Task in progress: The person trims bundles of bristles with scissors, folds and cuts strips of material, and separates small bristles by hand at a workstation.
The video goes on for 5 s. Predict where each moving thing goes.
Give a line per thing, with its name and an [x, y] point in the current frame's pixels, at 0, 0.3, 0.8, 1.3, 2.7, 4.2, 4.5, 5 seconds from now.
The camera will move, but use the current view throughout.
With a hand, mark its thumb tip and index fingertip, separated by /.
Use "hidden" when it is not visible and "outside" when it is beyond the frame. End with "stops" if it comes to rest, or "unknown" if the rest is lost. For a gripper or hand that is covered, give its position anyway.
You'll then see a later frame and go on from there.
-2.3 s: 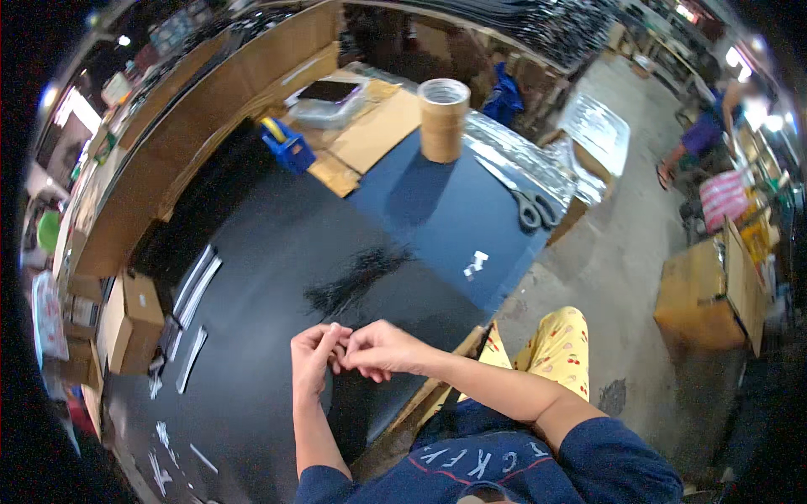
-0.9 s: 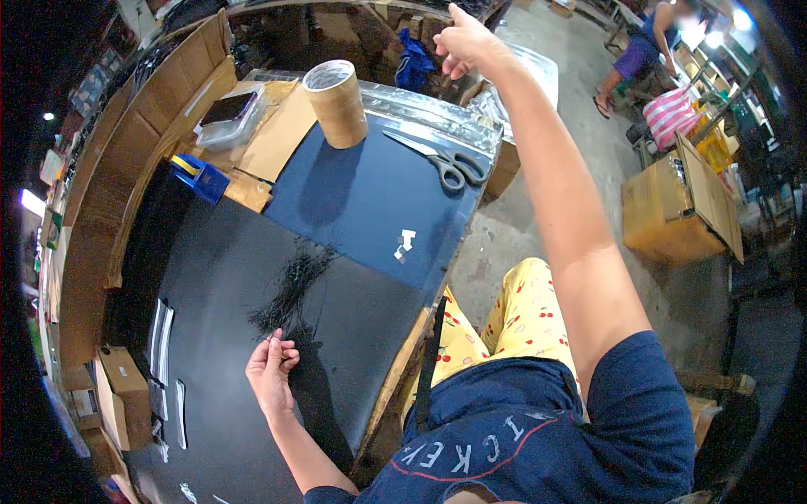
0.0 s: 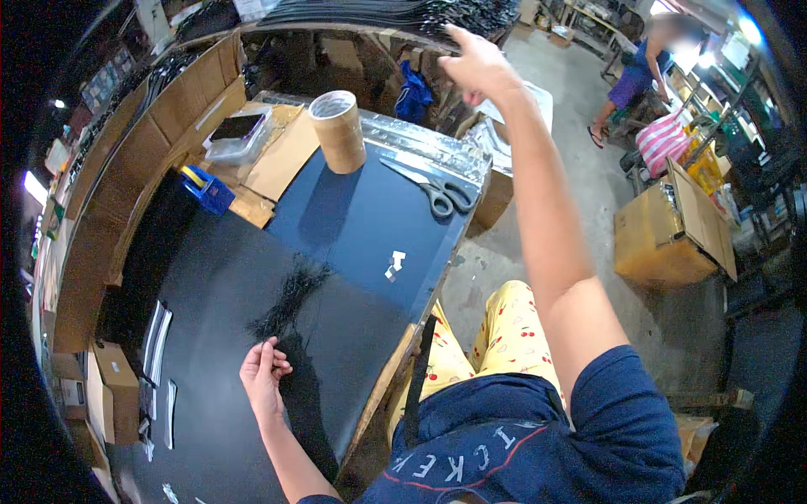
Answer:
pile of loose black bristles: [290, 297] [290, 297] [290, 297] [273, 299] [275, 300] [276, 303] [276, 300] [279, 293]
left hand: [265, 344]/[272, 342] [266, 343]/[274, 340] [263, 344]/[270, 339] [252, 348]/[255, 339] [243, 350]/[246, 347] [262, 353]/[266, 358] stops
right hand: [448, 62]/[455, 28] [455, 64]/[459, 35] [302, 330]/[285, 292] [288, 287]/[276, 277] [289, 309]/[280, 300] [287, 308]/[289, 302] [289, 298]/[288, 292] [293, 275]/[294, 273]

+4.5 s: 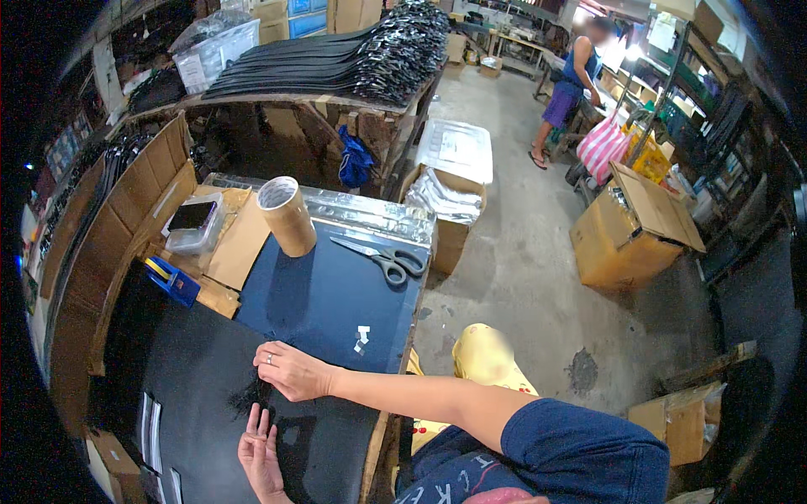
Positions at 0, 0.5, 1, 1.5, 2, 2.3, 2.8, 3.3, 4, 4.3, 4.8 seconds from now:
left hand: [258, 435]/[262, 439] [257, 432]/[261, 435] [257, 431]/[262, 436] [248, 428]/[258, 425] [244, 423]/[252, 407] [247, 430]/[252, 426] [277, 422]/[282, 417] [283, 422]/[287, 416] [269, 422]/[273, 416] [274, 428]/[279, 423] [272, 428]/[275, 423]
right hand: [270, 382]/[268, 376] [270, 360]/[270, 359] [269, 368]/[271, 365] [267, 368]/[268, 366] [279, 378]/[280, 376] [298, 364]/[299, 362] [304, 420]/[308, 419] [308, 423]/[312, 424] [323, 389]/[314, 383] [327, 394]/[318, 389] [294, 397]/[292, 391]

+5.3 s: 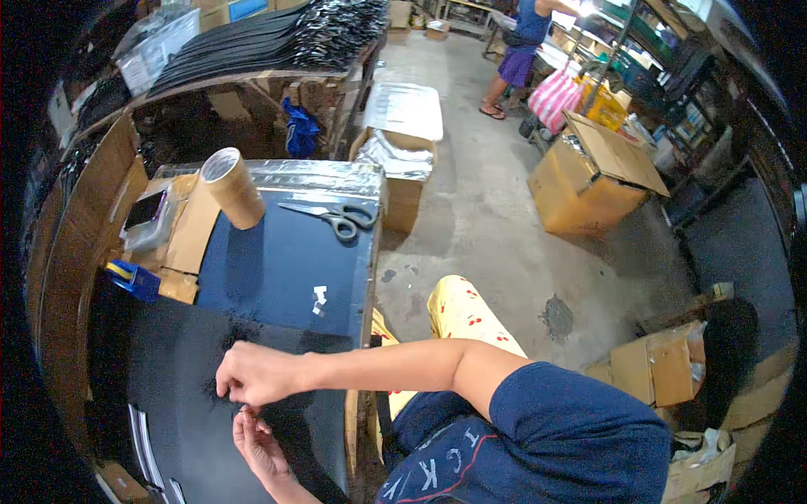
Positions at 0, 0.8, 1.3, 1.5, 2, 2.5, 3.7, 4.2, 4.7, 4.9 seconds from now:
small bundle of black bristles: [245, 412] [251, 401] [218, 449] [218, 451] [225, 448] [219, 423] [221, 413] [225, 412] [230, 417] [233, 412]
left hand: [242, 414]/[246, 412] [254, 404]/[259, 402] [204, 451]/[212, 447] [207, 452]/[216, 448] [207, 449]/[214, 443] [217, 426]/[223, 423] [223, 415]/[227, 415] [227, 415]/[229, 417] [229, 418]/[234, 415] [234, 414]/[236, 414]
right hand: [238, 394]/[227, 392] [247, 395]/[240, 394] [257, 382]/[252, 378] [258, 382]/[254, 375] [230, 379]/[228, 374] [194, 314]/[186, 304] [219, 308]/[212, 304] [239, 303]/[231, 295] [268, 271]/[263, 263] [263, 274]/[256, 266]

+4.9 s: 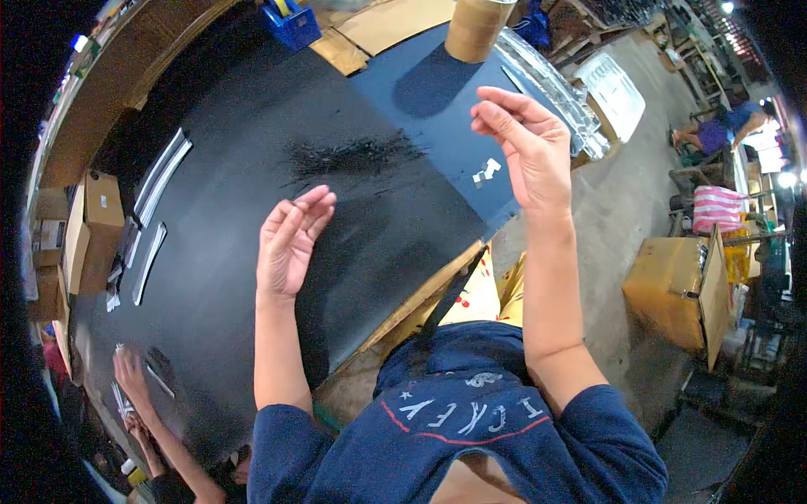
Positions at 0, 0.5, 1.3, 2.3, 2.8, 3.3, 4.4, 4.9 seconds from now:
small bundle of black bristles: [299, 209] [317, 221] [317, 224] [322, 237] [306, 221] [298, 218] [307, 217] [322, 218]
left hand: [298, 211]/[300, 213] [313, 212]/[316, 215] [314, 219]/[322, 215] [322, 234]/[333, 223] [302, 214]/[303, 217] [290, 218]/[294, 217] [291, 205]/[301, 200] [305, 205]/[315, 201]
right hand: [484, 110]/[477, 97] [329, 218]/[333, 211] [323, 220]/[320, 210] [325, 232]/[332, 228] [625, 131]/[638, 122] [591, 180]/[591, 162] [452, 164]/[450, 157] [372, 168]/[387, 163]

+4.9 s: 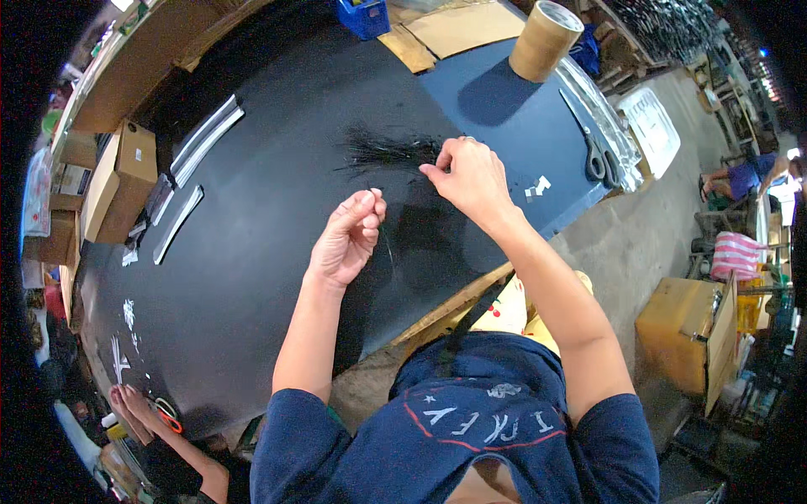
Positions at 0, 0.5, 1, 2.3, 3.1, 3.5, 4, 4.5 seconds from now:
small bundle of black bristles: [378, 210] [386, 210] [389, 205] [373, 188] [388, 196] [387, 204] [394, 201] [405, 200]
left hand: [364, 194]/[373, 192] [373, 194]/[381, 193] [386, 199]/[383, 207] [361, 186]/[370, 185] [367, 189]/[378, 189] [374, 191]/[381, 191] [386, 192]/[392, 195] [400, 201]/[404, 204]
right hand: [432, 169]/[447, 167] [473, 184]/[481, 184] [476, 195]/[485, 196] [458, 208]/[467, 212] [426, 224]/[433, 230] [467, 192]/[469, 182] [444, 191]/[449, 184] [411, 189]/[413, 192]

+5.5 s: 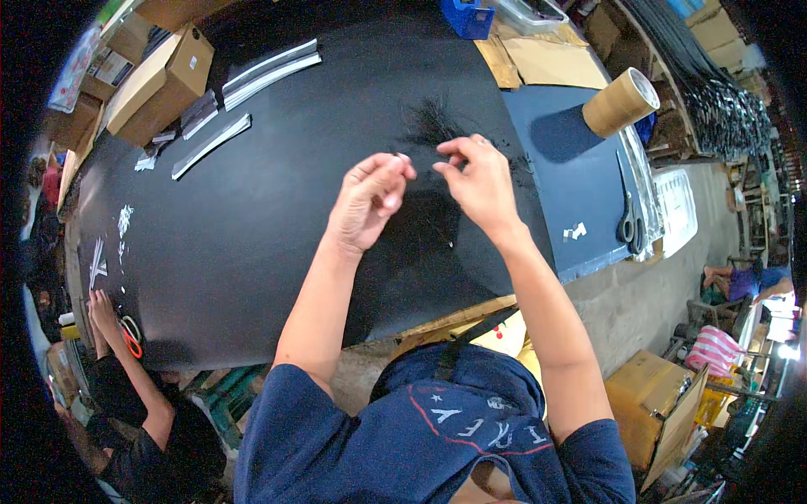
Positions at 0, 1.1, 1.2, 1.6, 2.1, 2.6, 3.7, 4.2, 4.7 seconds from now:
small bundle of black bristles: [406, 166] [386, 159] [388, 160] [382, 158] [386, 167] [390, 174] [422, 180] [429, 177] [348, 182]
left hand: [394, 163]/[400, 167] [373, 153]/[383, 153] [377, 155]/[387, 154] [378, 154]/[394, 154] [385, 158]/[407, 158] [374, 156]/[392, 160] [413, 171]/[415, 177] [425, 176]/[428, 180] [327, 146]/[340, 146]
right hand: [442, 165]/[445, 152] [497, 97]/[499, 94] [488, 100]/[491, 95] [488, 74]/[489, 72] [466, 83]/[465, 77] [438, 114]/[435, 112] [449, 156]/[446, 153] [433, 161]/[432, 159] [448, 199]/[451, 191]

